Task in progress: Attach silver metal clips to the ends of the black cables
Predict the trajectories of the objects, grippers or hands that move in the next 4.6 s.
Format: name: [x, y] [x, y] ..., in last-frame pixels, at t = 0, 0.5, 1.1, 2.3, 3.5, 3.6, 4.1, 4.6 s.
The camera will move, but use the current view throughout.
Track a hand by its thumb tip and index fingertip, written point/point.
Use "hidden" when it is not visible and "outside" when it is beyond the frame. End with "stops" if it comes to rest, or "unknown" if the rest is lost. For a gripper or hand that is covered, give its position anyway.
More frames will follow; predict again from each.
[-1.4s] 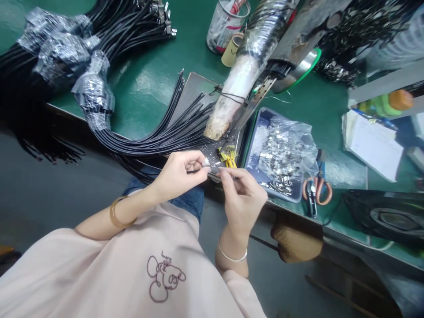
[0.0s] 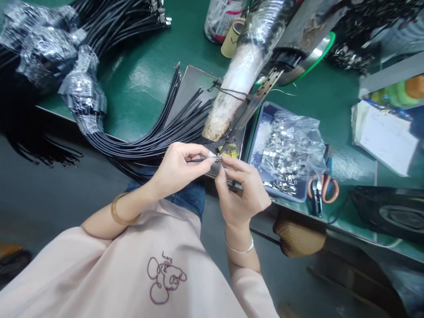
black cable: [197, 160] [197, 157] [198, 157] [179, 146] hidden hidden hidden hidden
black cable: hidden hidden hidden hidden [176, 150] [199, 195] [196, 166] [194, 170]
silver metal clip: hidden hidden hidden hidden [290, 184] [285, 179] [217, 168] [219, 169]
thin solder wire strand: hidden hidden hidden [293, 143] hidden hidden hidden [238, 140]
left hand: [216, 162]/[216, 166] [217, 158]/[215, 164] [215, 158]/[212, 164] [184, 151]/[185, 149] [193, 160]/[191, 156] [214, 206]/[214, 200] [225, 174]/[210, 176] [212, 173]/[213, 175]
right hand: [220, 169]/[218, 175] [222, 164]/[221, 170] [221, 164]/[220, 169] [295, 182]/[294, 185] [289, 177]/[294, 186] [286, 175]/[288, 184] [221, 170]/[217, 173] [224, 172]/[216, 174]

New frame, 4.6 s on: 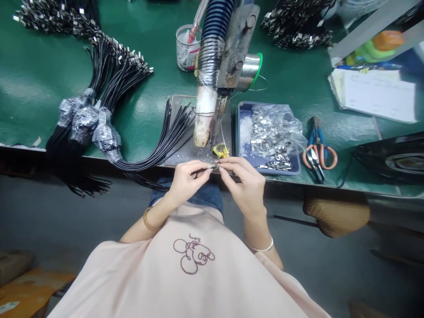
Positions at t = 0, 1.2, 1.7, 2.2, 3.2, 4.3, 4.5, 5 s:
black cable: [199, 171] [196, 171] [196, 172] [196, 170] [197, 162] stops
silver metal clip: [217, 166] [211, 171] [212, 171] [211, 169] [212, 160] stops
thin solder wire strand: [223, 141] [219, 149] [222, 148] [222, 151] hidden hidden hidden hidden
left hand: [213, 170]/[214, 172] [214, 173]/[208, 174] [214, 173]/[209, 175] [214, 170]/[208, 174] [214, 160]/[210, 163] stops
right hand: [221, 167]/[215, 170] [216, 170]/[212, 172] [225, 169]/[222, 171] [221, 167]/[222, 171] [217, 162]/[214, 167] stops

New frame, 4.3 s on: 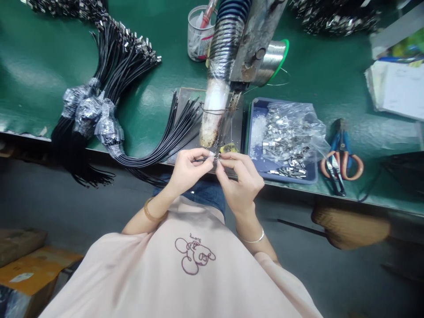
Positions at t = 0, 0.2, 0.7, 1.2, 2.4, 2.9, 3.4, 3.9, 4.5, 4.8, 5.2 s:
black cable: [199, 161] [200, 160] [199, 161] [198, 160] [199, 160] [198, 163] [200, 159] [198, 160] [199, 164] [200, 171] [205, 182]
silver metal clip: [216, 159] [216, 158] [215, 159] [215, 160] [216, 158] [215, 160] [216, 156] [215, 156] [216, 159] [216, 166] [224, 185]
thin solder wire strand: hidden hidden hidden hidden [230, 138] hidden hidden hidden hidden hidden [271, 125]
left hand: [218, 161]/[214, 162] [218, 161]/[214, 161] [218, 162]/[213, 163] [217, 162]/[213, 163] [215, 162]/[215, 162] [220, 164]/[212, 166] [216, 161]/[215, 161] [213, 160]/[214, 160] [211, 163]/[216, 164] [214, 175]/[218, 173] [225, 190]/[223, 189]
right hand: [220, 162]/[215, 166] [220, 162]/[217, 168] [220, 162]/[218, 167] [219, 164]/[218, 171] [220, 162]/[218, 167] [220, 163]/[219, 169] [219, 160]/[216, 164] [219, 161]/[215, 164] [221, 163]/[219, 168] [268, 176]/[258, 176] [277, 157]/[275, 168]

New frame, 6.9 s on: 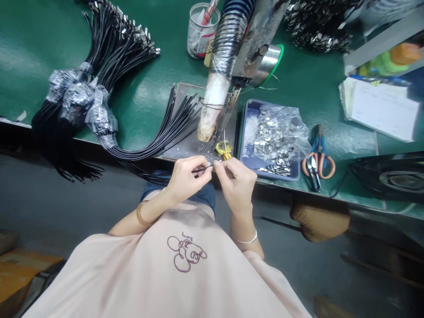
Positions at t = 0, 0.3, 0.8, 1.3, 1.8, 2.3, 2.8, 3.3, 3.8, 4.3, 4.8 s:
black cable: [200, 170] [196, 162] [196, 156] [195, 156] [196, 178] [188, 137] hidden hidden hidden hidden hidden
black cable: hidden hidden hidden hidden hidden hidden [153, 164] [198, 189] [185, 163] [198, 181] [205, 183]
silver metal clip: [215, 164] [214, 158] [212, 156] [212, 158] [211, 181] hidden hidden hidden hidden hidden hidden
thin solder wire strand: [225, 144] [225, 143] [226, 140] [228, 138] [247, 123] [263, 111] [254, 108] [252, 112] [252, 110] [249, 112] [246, 111]
left hand: [210, 168]/[206, 175] [215, 164]/[209, 164] [214, 156]/[207, 160] [211, 157]/[207, 160] [208, 181]/[206, 185] [182, 139]/[185, 139] [163, 167]/[160, 166] [210, 204]/[211, 199] [202, 161]/[195, 166] [213, 196]/[210, 196] [218, 187]/[216, 192]
right hand: [217, 161]/[218, 174] [243, 160]/[244, 156] [217, 158]/[214, 163] [217, 161]/[214, 169] [243, 171]/[241, 173] [271, 164]/[278, 169] [264, 162]/[267, 166] [260, 164]/[271, 171] [257, 159]/[265, 167] [256, 159]/[264, 167] [251, 160]/[259, 167]

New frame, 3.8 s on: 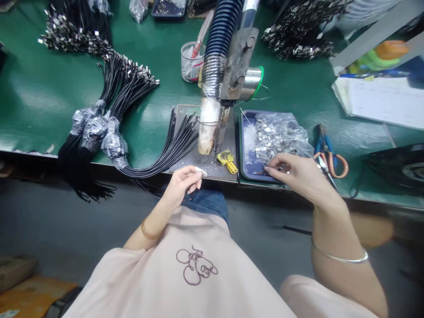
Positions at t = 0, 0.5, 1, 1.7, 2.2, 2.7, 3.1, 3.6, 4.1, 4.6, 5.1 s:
black cable: [191, 176] [205, 192] [213, 194] [205, 187] [200, 174] [200, 175] [200, 177] [202, 178] [202, 186] [202, 182] [203, 180]
silver metal clip: hidden hidden hidden [258, 165] [256, 164] [217, 173] [217, 172] [218, 178] [219, 189] [216, 183] [217, 181]
thin solder wire strand: [248, 121] [246, 123] [243, 122] [243, 124] [237, 133] [221, 158] [222, 158] hidden hidden hidden [221, 163]
left hand: [207, 173]/[201, 178] [221, 206]/[219, 206] [226, 196]/[225, 202] [226, 195]/[221, 195] [221, 175]/[211, 177] [220, 176]/[212, 179] [220, 177]/[214, 181] [222, 176]/[213, 187] [223, 190]/[217, 194] [216, 187]/[210, 190] [219, 183]/[213, 186]
right hand: [261, 166]/[271, 172] [260, 165]/[270, 172] [255, 167]/[266, 173] [261, 168]/[264, 170] [255, 167]/[257, 172] [219, 174]/[217, 177] [218, 175]/[216, 178] [219, 176]/[217, 177] [216, 185]/[217, 187] [219, 182]/[217, 184] [226, 179]/[224, 181]

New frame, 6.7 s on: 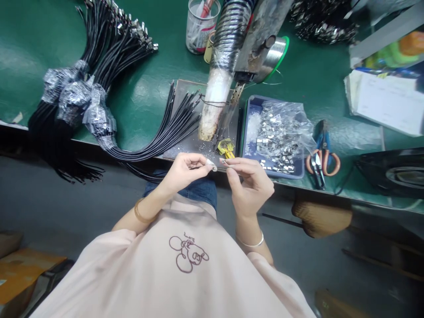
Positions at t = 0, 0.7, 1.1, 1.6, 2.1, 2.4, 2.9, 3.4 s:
black cable: [197, 165] [196, 164] [195, 159] [198, 154] stops
silver metal clip: [215, 169] [212, 167] [214, 161] [216, 155] stops
left hand: [220, 170]/[211, 172] [217, 167]/[210, 169] [223, 162]/[210, 167] [218, 156]/[213, 157] [222, 153]/[213, 154] [219, 154]/[213, 155] [216, 155]/[213, 157] [215, 155]/[213, 156]
right hand: [227, 167]/[228, 168] [233, 161]/[232, 166] [218, 165]/[216, 169] [220, 160]/[218, 165] [219, 157]/[218, 161] [220, 159]/[219, 165] [218, 158]/[216, 162] [219, 158]/[217, 162]

